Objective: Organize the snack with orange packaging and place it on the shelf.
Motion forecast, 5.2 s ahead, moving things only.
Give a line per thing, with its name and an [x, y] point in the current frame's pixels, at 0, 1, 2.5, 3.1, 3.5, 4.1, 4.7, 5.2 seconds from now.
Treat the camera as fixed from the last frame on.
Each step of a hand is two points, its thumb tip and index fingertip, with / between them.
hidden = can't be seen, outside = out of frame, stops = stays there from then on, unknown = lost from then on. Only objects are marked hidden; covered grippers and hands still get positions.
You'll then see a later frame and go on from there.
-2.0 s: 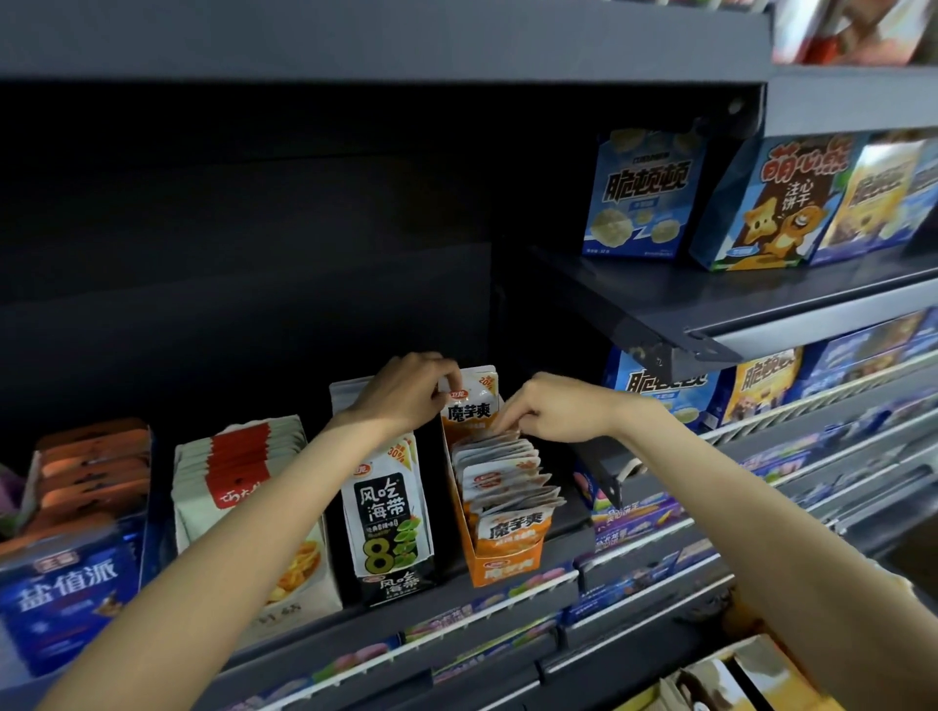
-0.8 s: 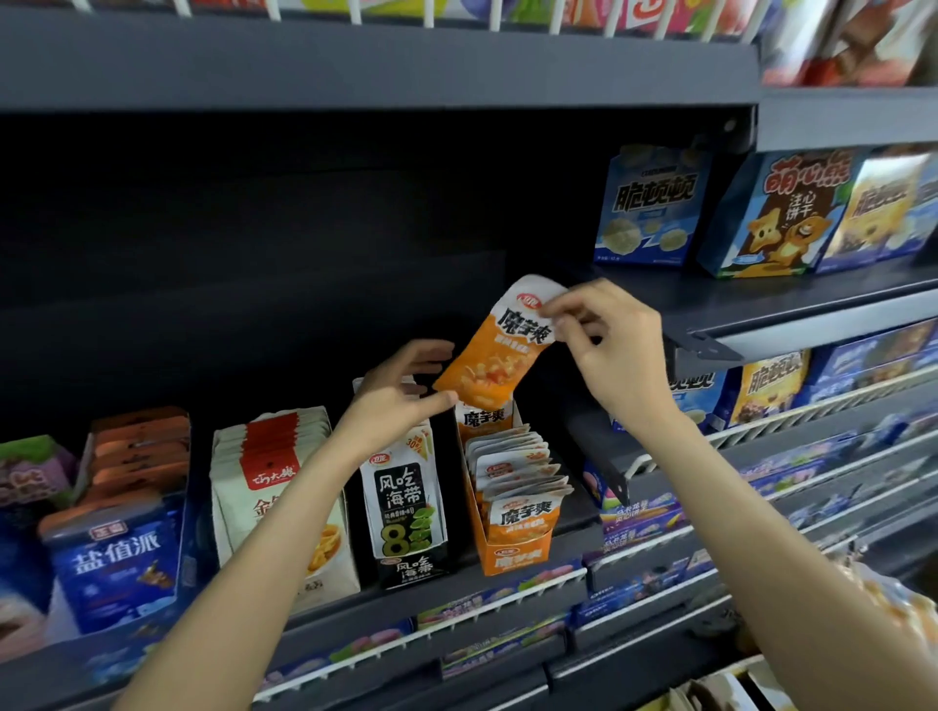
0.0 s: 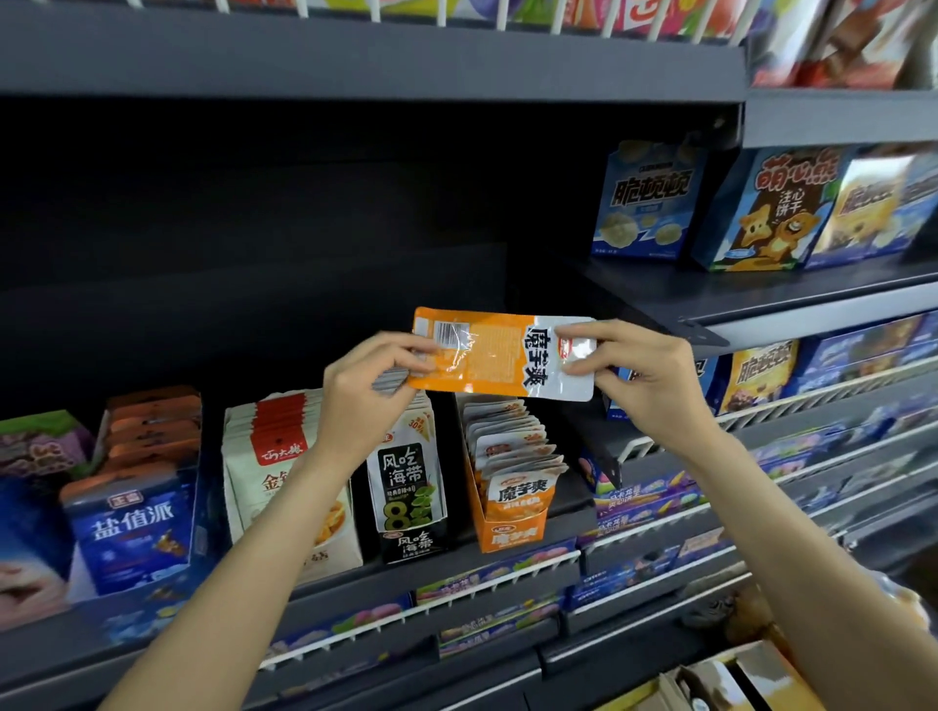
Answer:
orange and white konjac snack packet: [501, 355] [531, 351] [489, 382] [509, 355] [496, 351] [506, 349] [483, 393] [484, 389]
left hand: [429, 369]/[431, 363] [462, 342]/[449, 354] [457, 368]/[452, 354] [472, 421]/[483, 401] [471, 406]/[482, 399] [471, 368]/[466, 360] [450, 362]/[457, 351] [470, 375]/[467, 354]
right hand: [584, 353]/[566, 364] [600, 321]/[593, 322] [496, 338]/[490, 340] [557, 313]/[538, 300] [544, 312]/[519, 298] [542, 305]/[530, 299] [460, 357]/[487, 374] [484, 363]/[495, 360]

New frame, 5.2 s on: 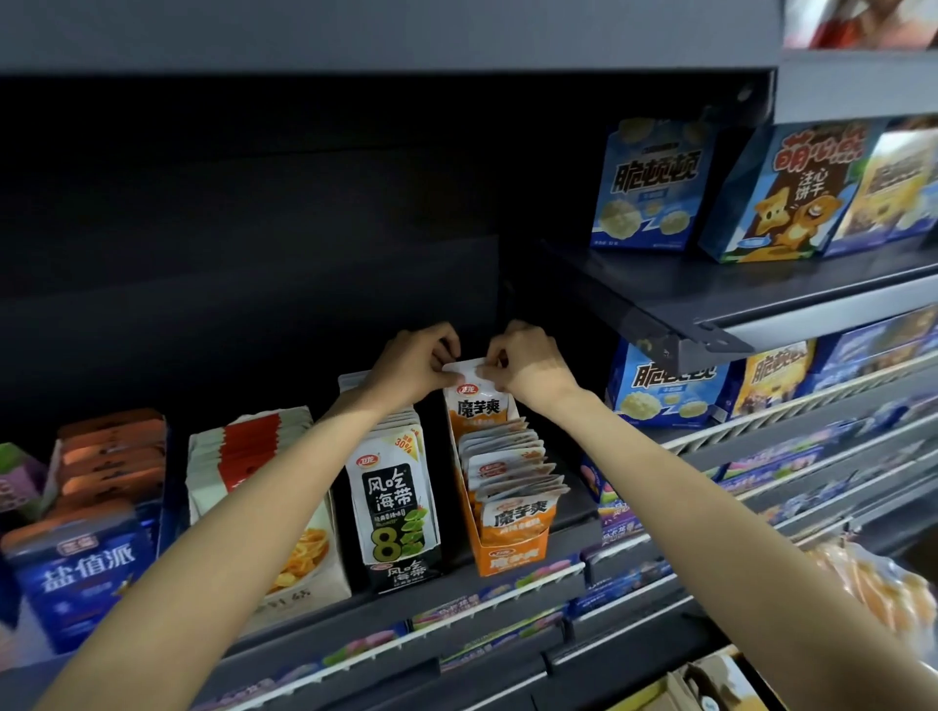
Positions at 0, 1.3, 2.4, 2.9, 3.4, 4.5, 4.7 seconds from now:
orange and white konjac snack packet: [478, 400] [463, 415] [463, 415] [463, 415] [463, 415] hidden hidden
orange and white konjac snack packet: hidden hidden [437, 466] [407, 506] [469, 393] [453, 430] [456, 429]
left hand: [462, 384]/[458, 361] [453, 393]/[463, 384] [433, 390]/[433, 355] [426, 385]/[407, 343] [404, 375]/[415, 363] [450, 441]/[468, 434] [451, 437]/[467, 429]
right hand: [477, 369]/[489, 365] [518, 408]/[511, 407] [565, 409]/[547, 403] [559, 405]/[549, 397] [565, 308]/[553, 309] [458, 385]/[472, 378] [462, 381]/[472, 369]

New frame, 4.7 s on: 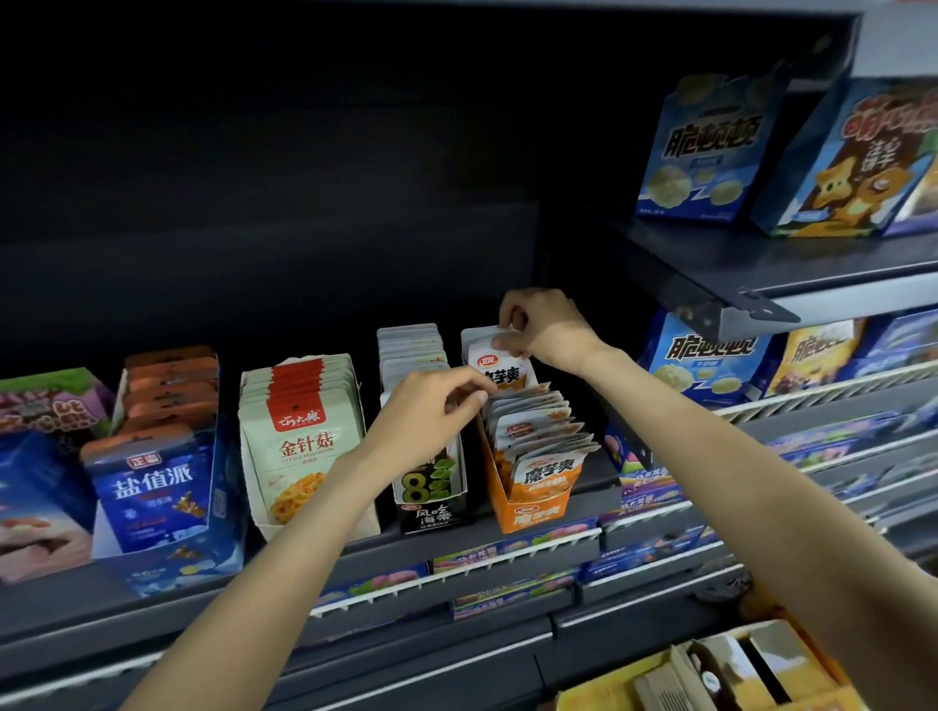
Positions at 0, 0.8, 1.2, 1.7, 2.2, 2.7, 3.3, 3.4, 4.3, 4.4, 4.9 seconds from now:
orange and white konjac snack packet: hidden hidden hidden [532, 313] [530, 327] [539, 337] [542, 338] [545, 334] [500, 365] [499, 372] [502, 378]
left hand: [484, 392]/[500, 386] [490, 361]/[500, 350] [481, 383]/[497, 359] [494, 368]/[491, 342] [489, 360]/[475, 357] [494, 382]/[478, 311] [495, 389]/[493, 325] [489, 382]/[494, 325] [464, 349]/[474, 333] [468, 354]/[479, 336] [475, 346]/[477, 332]
right hand: [495, 342]/[506, 331] [529, 368]/[515, 365] [522, 376]/[508, 379] [588, 266]/[592, 264] [593, 282]/[589, 285] [600, 335]/[594, 323] [607, 330]/[586, 305] [592, 305]/[597, 294] [496, 344]/[506, 336] [491, 355]/[496, 341] [529, 350]/[524, 340]

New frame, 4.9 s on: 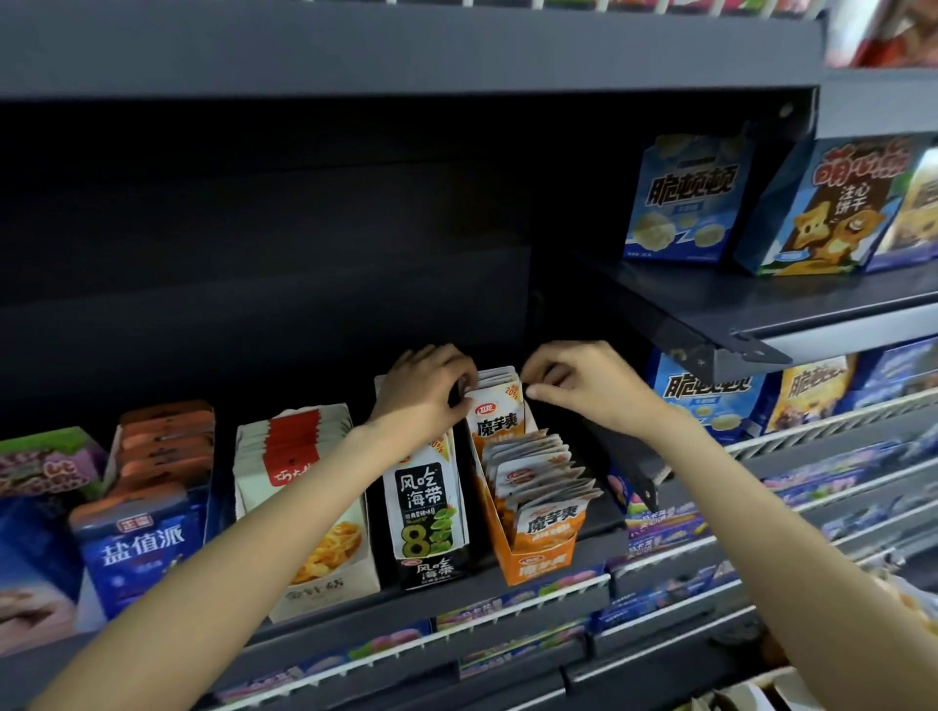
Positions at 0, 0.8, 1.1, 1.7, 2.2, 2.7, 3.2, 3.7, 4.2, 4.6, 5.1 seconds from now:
orange and white konjac snack packet: hidden [513, 418] [533, 370] [542, 390] [551, 394] [530, 368] [548, 354] [502, 414] [499, 419] [503, 431] [503, 431]
left hand: [473, 391]/[474, 377] [500, 438]/[498, 399] [497, 422]/[488, 402] [492, 418]/[481, 398] [486, 424]/[484, 385] [471, 368]/[464, 369] [453, 390]/[454, 372] [472, 386]/[472, 377] [472, 391]/[484, 386] [481, 403]/[494, 397] [500, 450]/[507, 439]
right hand: [527, 395]/[521, 385] [531, 384]/[521, 377] [582, 329]/[579, 324] [605, 356]/[594, 367] [613, 395]/[608, 382] [600, 362]/[598, 377] [604, 313]/[598, 312] [506, 385]/[504, 387] [493, 394]/[519, 373] [561, 426]/[535, 417] [555, 425]/[547, 422]

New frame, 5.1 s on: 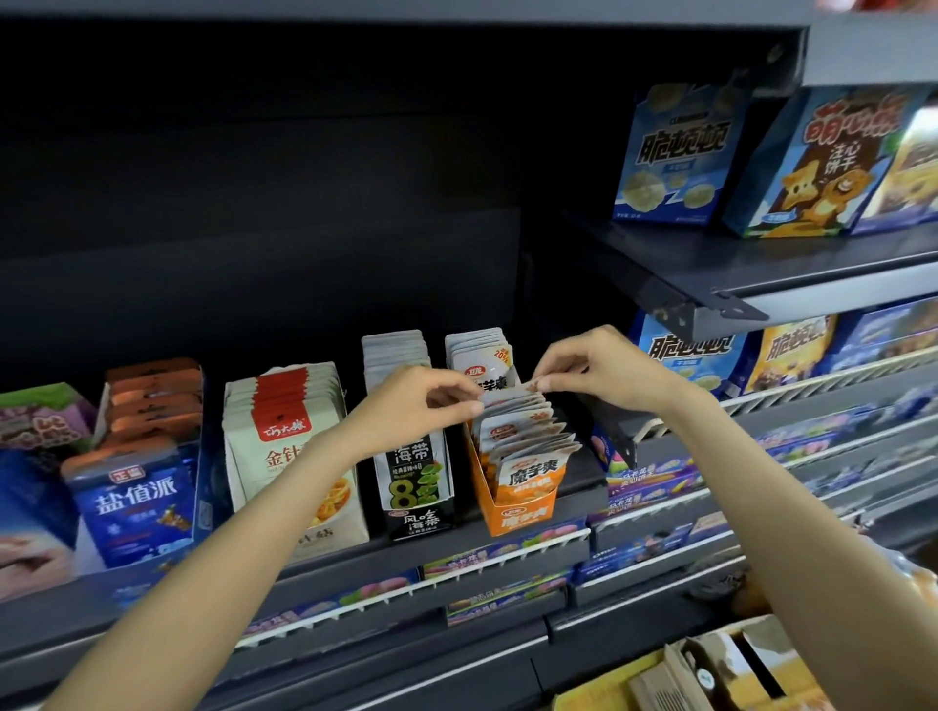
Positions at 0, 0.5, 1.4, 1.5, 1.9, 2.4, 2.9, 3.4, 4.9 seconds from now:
orange and white konjac snack packet: [507, 393] [506, 316] [484, 345] [485, 346] [501, 323] [530, 306] [506, 326] [502, 319] outside
left hand: [484, 406]/[491, 396] [464, 348]/[463, 342] [413, 378]/[428, 375] [416, 376]/[431, 366] [436, 335]/[438, 324] [457, 386]/[457, 371] [463, 398]/[460, 394] [409, 353]/[410, 345] outside
right hand: [538, 383]/[530, 380] [575, 273]/[572, 275] [555, 324]/[555, 306] [558, 324]/[553, 308] [564, 309]/[552, 299] [584, 269]/[574, 266] [548, 269]/[537, 260] [564, 276]/[556, 272] outside

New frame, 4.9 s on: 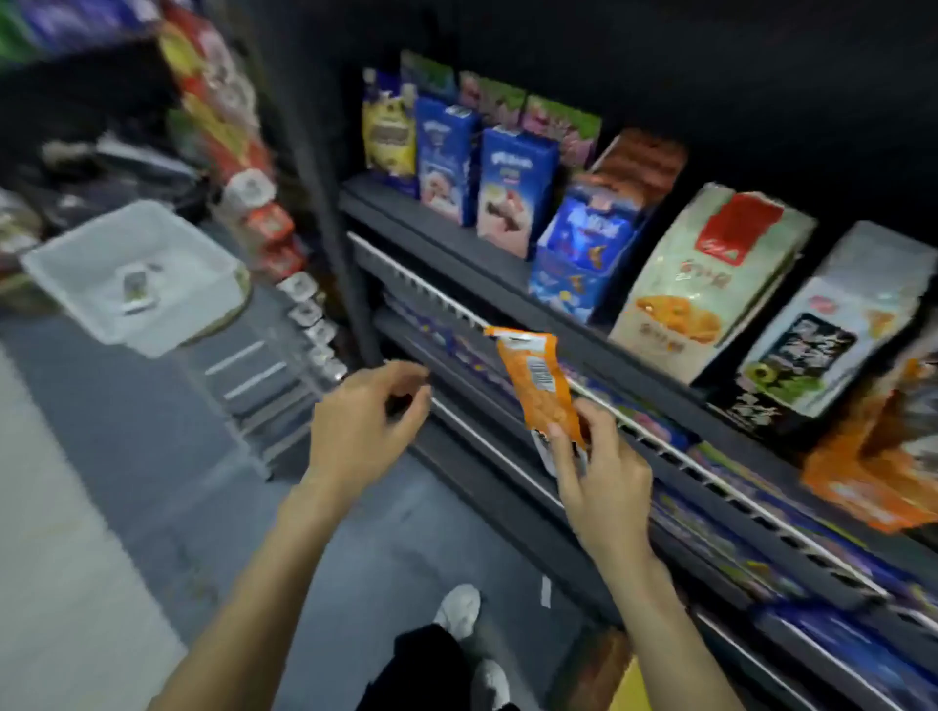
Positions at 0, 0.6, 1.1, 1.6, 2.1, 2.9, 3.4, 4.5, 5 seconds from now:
orange and white konjac snack packet: [539, 393] [211, 436] [120, 304] [137, 282] [138, 281] [69, 254] hidden hidden hidden
left hand: [441, 376]/[441, 365] [66, 519]/[62, 506] [19, 375]/[19, 369] [37, 291]/[7, 285] [33, 285]/[36, 272] [151, 361]/[175, 360] [307, 504]/[332, 500] [905, 353]/outside outside
right hand: [569, 418]/[586, 397] [235, 426]/[234, 412] [139, 311]/[141, 294] [150, 288]/[159, 266] [147, 289]/[165, 279] [148, 442]/[174, 435] [344, 667]/[374, 652] outside outside

